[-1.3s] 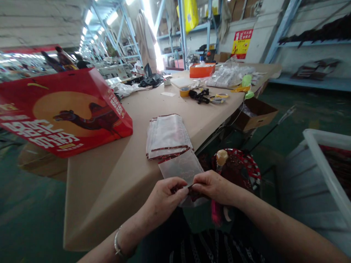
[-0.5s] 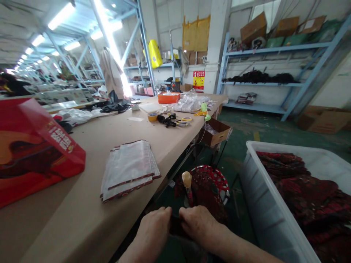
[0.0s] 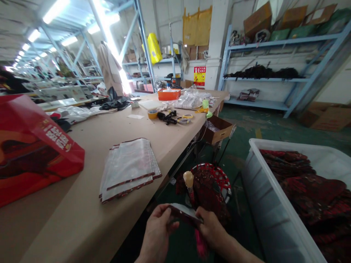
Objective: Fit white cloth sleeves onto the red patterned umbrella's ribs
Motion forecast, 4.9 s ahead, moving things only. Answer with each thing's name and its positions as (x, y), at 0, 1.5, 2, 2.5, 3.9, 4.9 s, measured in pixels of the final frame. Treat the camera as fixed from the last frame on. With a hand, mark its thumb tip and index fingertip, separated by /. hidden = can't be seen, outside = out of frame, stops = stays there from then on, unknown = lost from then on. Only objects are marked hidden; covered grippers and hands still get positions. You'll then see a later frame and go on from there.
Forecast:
white-lined red patterned sleeve: (184, 214) (189, 193) (180, 193) hidden hidden hidden
white-lined red patterned sleeve: (129, 162) (129, 162) (129, 162) (129, 162) (130, 168) (137, 177)
left hand: (172, 209)/(171, 209) (185, 193)/(184, 187) (174, 192)/(172, 189) (143, 183)/(143, 178) (124, 192)/(126, 198) (131, 214)/(132, 219)
right hand: (196, 220)/(196, 223) (189, 187)/(188, 193) (196, 197)/(194, 184) unknown

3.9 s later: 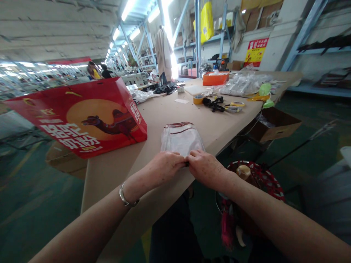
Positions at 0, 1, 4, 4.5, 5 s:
white-lined red patterned sleeve: (183, 145) (189, 154) (226, 181) (279, 137) (258, 201)
left hand: (184, 163)/(184, 169) (189, 183)/(189, 188) (215, 177)/(215, 179) (210, 159)/(215, 159) (172, 167)/(175, 165)
right hand: (190, 166)/(186, 162) (201, 174)/(201, 177) (243, 183)/(240, 183) (259, 147)/(253, 147) (261, 179)/(263, 175)

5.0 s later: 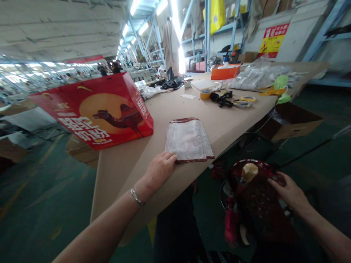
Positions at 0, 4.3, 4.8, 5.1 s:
white-lined red patterned sleeve: (186, 141) (244, 176) (263, 138) (300, 162)
left hand: (175, 162)/(178, 159) (224, 165)/(225, 168) (239, 128)/(241, 126) (177, 148)/(178, 146)

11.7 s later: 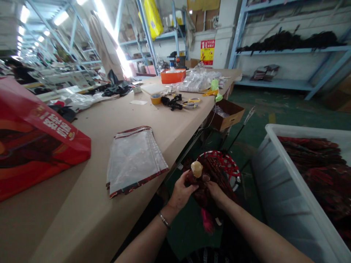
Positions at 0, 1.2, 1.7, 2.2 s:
white-lined red patterned sleeve: (201, 188) (219, 189) hidden hidden
white-lined red patterned sleeve: (136, 159) (136, 159) (133, 159) (122, 154)
left hand: (198, 187)/(195, 174) (119, 199)/(125, 190) (105, 183)/(112, 183) (88, 182)/(93, 183)
right hand: (203, 182)/(202, 187) (222, 174)/(221, 175) (169, 201)/(163, 197) unknown

